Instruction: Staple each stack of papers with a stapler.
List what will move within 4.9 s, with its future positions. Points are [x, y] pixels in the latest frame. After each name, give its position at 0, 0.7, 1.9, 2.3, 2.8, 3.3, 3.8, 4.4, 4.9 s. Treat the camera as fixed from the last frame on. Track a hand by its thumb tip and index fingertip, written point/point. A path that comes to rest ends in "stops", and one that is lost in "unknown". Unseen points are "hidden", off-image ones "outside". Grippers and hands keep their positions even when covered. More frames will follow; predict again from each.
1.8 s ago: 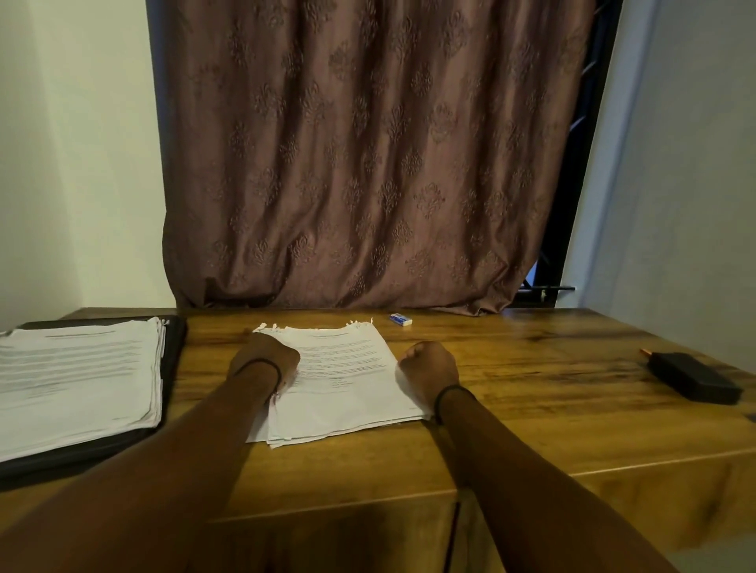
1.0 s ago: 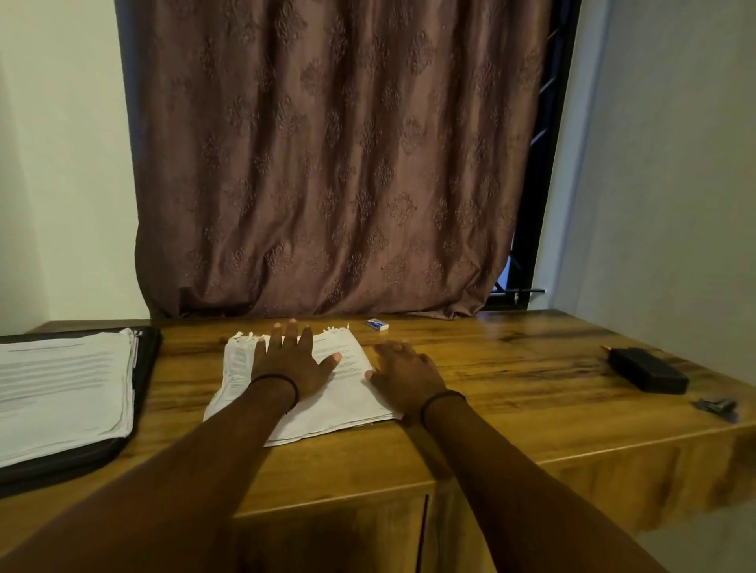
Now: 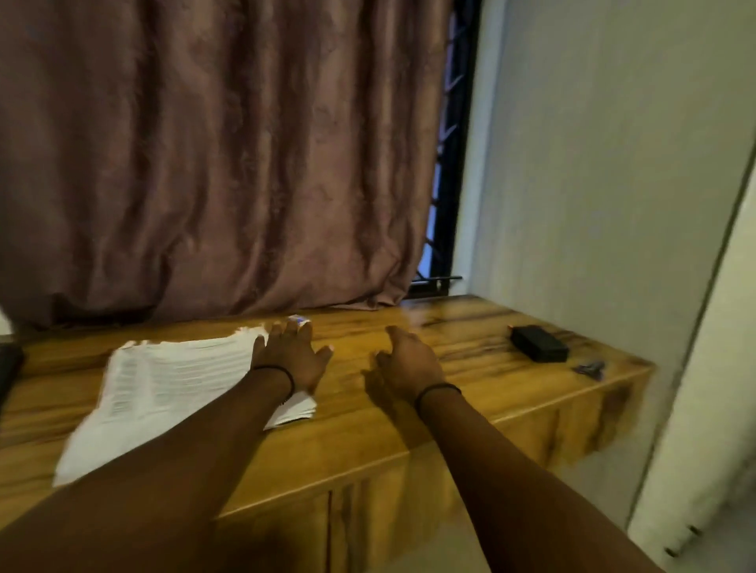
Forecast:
blue and silver stapler: [589, 370] [589, 370] [589, 370] [589, 370] [589, 370] [589, 370] [454, 367] [331, 364] [287, 296]
paper stack titled Internship Documentation: [189, 384] [189, 384] [189, 384] [204, 391] [196, 357] [169, 313] [205, 343] [221, 392] [210, 390]
left hand: [331, 343]/[309, 319] [458, 357]/[436, 336] [110, 356]/[100, 361] [149, 369]/[139, 380] [152, 355]/[150, 352] [138, 290]/[140, 277] [142, 277]/[153, 282] [164, 342]/[172, 337] [161, 339]/[166, 328]
right hand: [379, 351]/[390, 331] [563, 368]/[573, 364] [287, 340]/[296, 339] [254, 354]/[272, 356] [254, 327]/[262, 328] [222, 298]/[232, 289] [248, 298]/[248, 305] [314, 363]/[333, 357] [270, 301]/[274, 285]

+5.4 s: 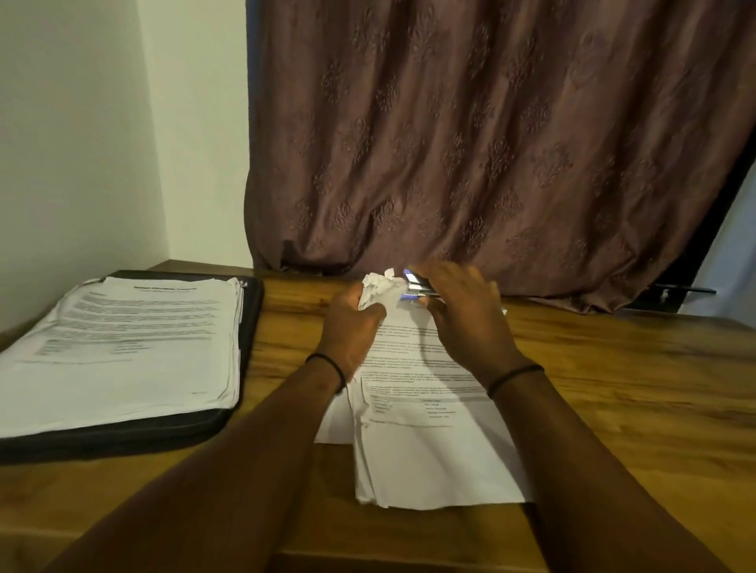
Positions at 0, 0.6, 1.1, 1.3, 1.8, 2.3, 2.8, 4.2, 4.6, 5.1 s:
blue and silver stapler: [421, 288] [480, 286] [443, 315] [442, 317] [475, 325] [479, 316] [473, 298] [463, 259] [463, 256] [462, 262]
left hand: [382, 310]/[389, 291] [387, 291]/[389, 278] [395, 292]/[396, 286] [400, 293]/[401, 287] [386, 288]/[388, 291] [384, 288]/[383, 294] [382, 292]/[383, 294] [389, 290]/[388, 292] stops
right hand: [427, 297]/[415, 266] [468, 290]/[474, 282] [426, 305]/[418, 271] [420, 306]/[425, 268] [457, 291]/[454, 314] [479, 287]/[457, 299] [464, 305]/[483, 301] [458, 239]/[456, 274] [456, 241]/[453, 277] [454, 238]/[452, 281]

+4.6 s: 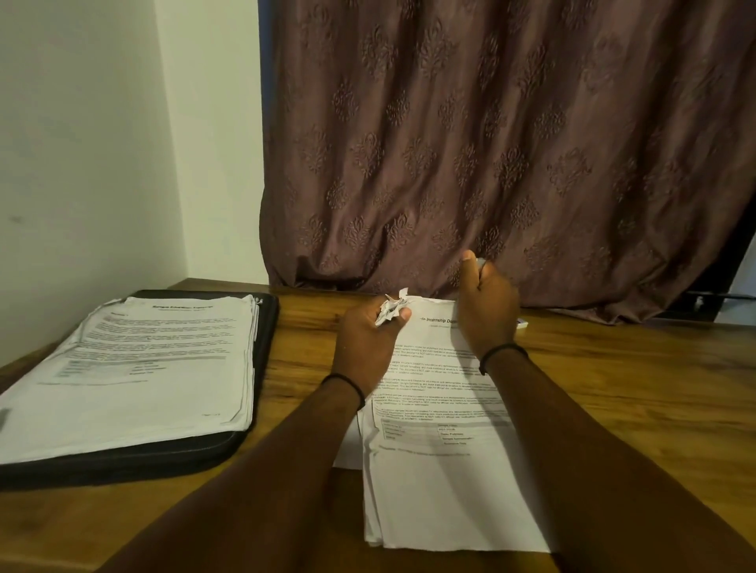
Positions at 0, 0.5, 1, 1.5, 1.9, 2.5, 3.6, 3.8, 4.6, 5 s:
paper stack titled Internship Documentation: [439, 413] [438, 414] [449, 414] [447, 406] [438, 378] [486, 380] [518, 410] [518, 410] [518, 410] [526, 384]
paper stack titled Sample Health Report: [348, 451] [348, 451] [348, 451] [348, 451] [348, 451] [384, 396] [449, 223] [450, 238] [424, 361] [427, 357]
left hand: [406, 307]/[408, 312] [404, 307]/[403, 317] [390, 307]/[388, 318] [378, 298]/[378, 299] [336, 284]/[345, 295] [371, 352]/[357, 347] [366, 196]/[366, 176] [351, 162]/[343, 157] [356, 256]/[358, 240] [358, 263]/[361, 259]
right hand: [472, 253]/[470, 291] [469, 251]/[468, 295] [502, 326]/[519, 332] [512, 279]/[509, 316] [477, 325]/[473, 327] [521, 332]/[536, 327] [478, 217]/[479, 205] [474, 215]/[476, 204] [453, 288]/[456, 268] [558, 354]/[603, 363]

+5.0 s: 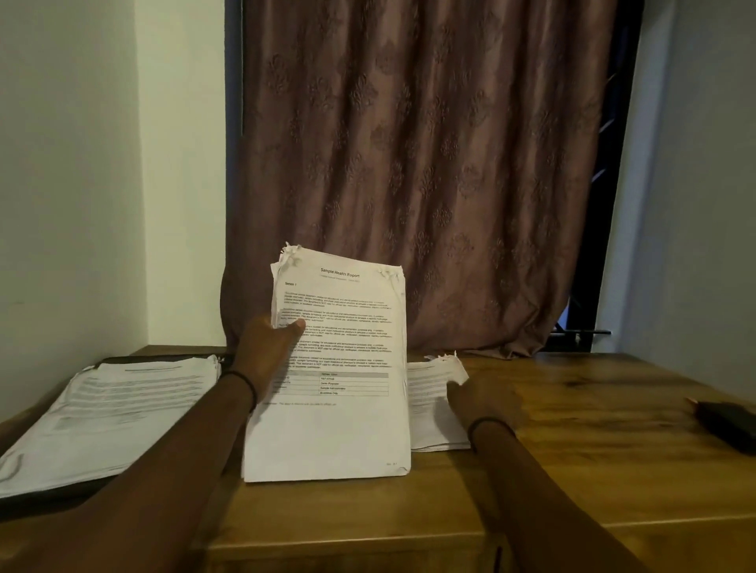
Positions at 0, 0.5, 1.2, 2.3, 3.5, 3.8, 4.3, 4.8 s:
blue and silver stapler: hidden hidden hidden [442, 311] [454, 330] [397, 343] [374, 333] [375, 340]
paper stack titled Internship Documentation: [432, 404] [425, 397] [430, 429] stops
paper stack titled Sample Health Report: [335, 366] [342, 367] [340, 375] [358, 339] [371, 426] [363, 427] [357, 428] [356, 431]
left hand: [304, 322]/[306, 319] [310, 329]/[313, 325] [312, 338]/[314, 333] [328, 309]/[329, 302] [335, 360]/[336, 360] [338, 362]/[337, 360] stops
right hand: [451, 379]/[482, 383] [424, 400]/[436, 404] [443, 411]/[444, 390] [407, 314]/[415, 313] [445, 311]/[432, 329] [406, 318]/[391, 338] [381, 304]/[376, 330] [379, 311]/[372, 334]

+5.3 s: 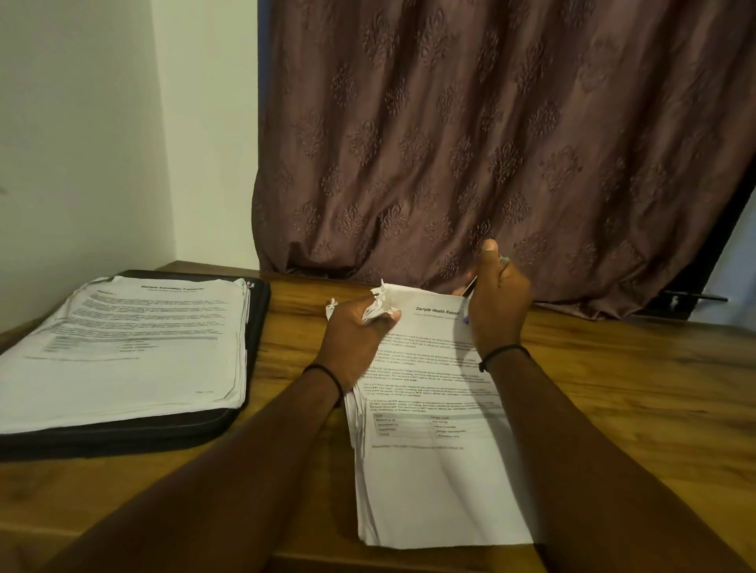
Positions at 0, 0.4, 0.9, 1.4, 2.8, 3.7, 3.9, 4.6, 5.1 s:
blue and silver stapler: [475, 285] [479, 286] [486, 281] hidden hidden [546, 380] stops
paper stack titled Sample Health Report: [428, 408] [429, 409] [429, 409] [433, 404] [439, 360] [500, 448] stops
paper stack titled Sample Education Transcript: [139, 347] [139, 347] [139, 347] [139, 347] [139, 347] [158, 344] [176, 347] [248, 223] [295, 252]
left hand: [395, 310]/[398, 304] [399, 311]/[400, 305] [395, 310]/[398, 307] [366, 300]/[364, 295] [323, 315]/[329, 330] [74, 333]/[52, 326] [117, 329]/[120, 298] [197, 206]/[192, 179] [238, 203]/[239, 192]
right hand: [490, 243]/[485, 286] [492, 244]/[486, 291] [492, 245]/[478, 286] [505, 326]/[519, 324] [475, 302]/[478, 319] [213, 329]/[237, 327] [231, 347]/[251, 341] [303, 214]/[310, 202] [349, 247]/[363, 229]

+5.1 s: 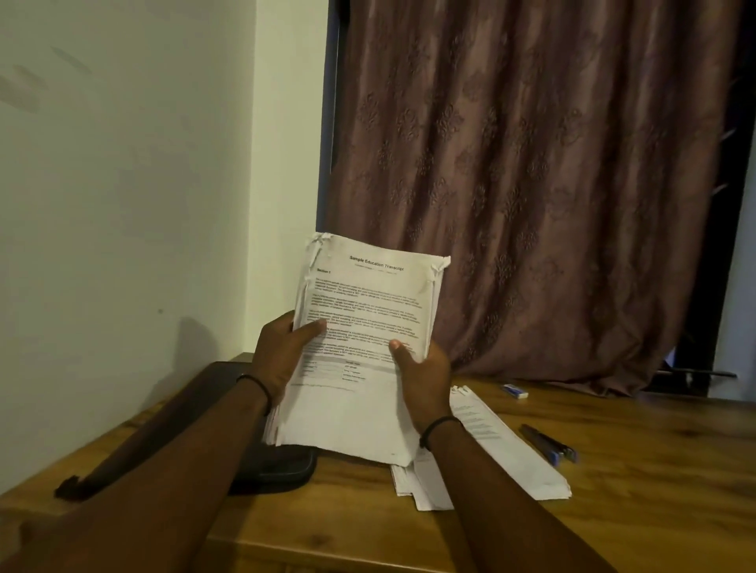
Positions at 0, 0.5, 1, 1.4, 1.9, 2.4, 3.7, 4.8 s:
paper stack titled Sample Education Transcript: [357, 348] [426, 410] [453, 433] [453, 438] [456, 437] [455, 437] [461, 439] [462, 440]
left hand: [325, 320]/[324, 313] [367, 363]/[376, 362] [361, 375]/[385, 387] [360, 386]/[376, 391] [356, 379]/[379, 389] [380, 398]/[384, 390] [374, 403]/[378, 388] [379, 397]/[383, 392]
right hand: [392, 344]/[400, 331] [441, 347]/[453, 330] [376, 395]/[383, 405] [409, 385]/[409, 383] [395, 396]/[404, 384] [393, 394]/[395, 404] [394, 398]/[398, 406] [388, 398]/[398, 412]

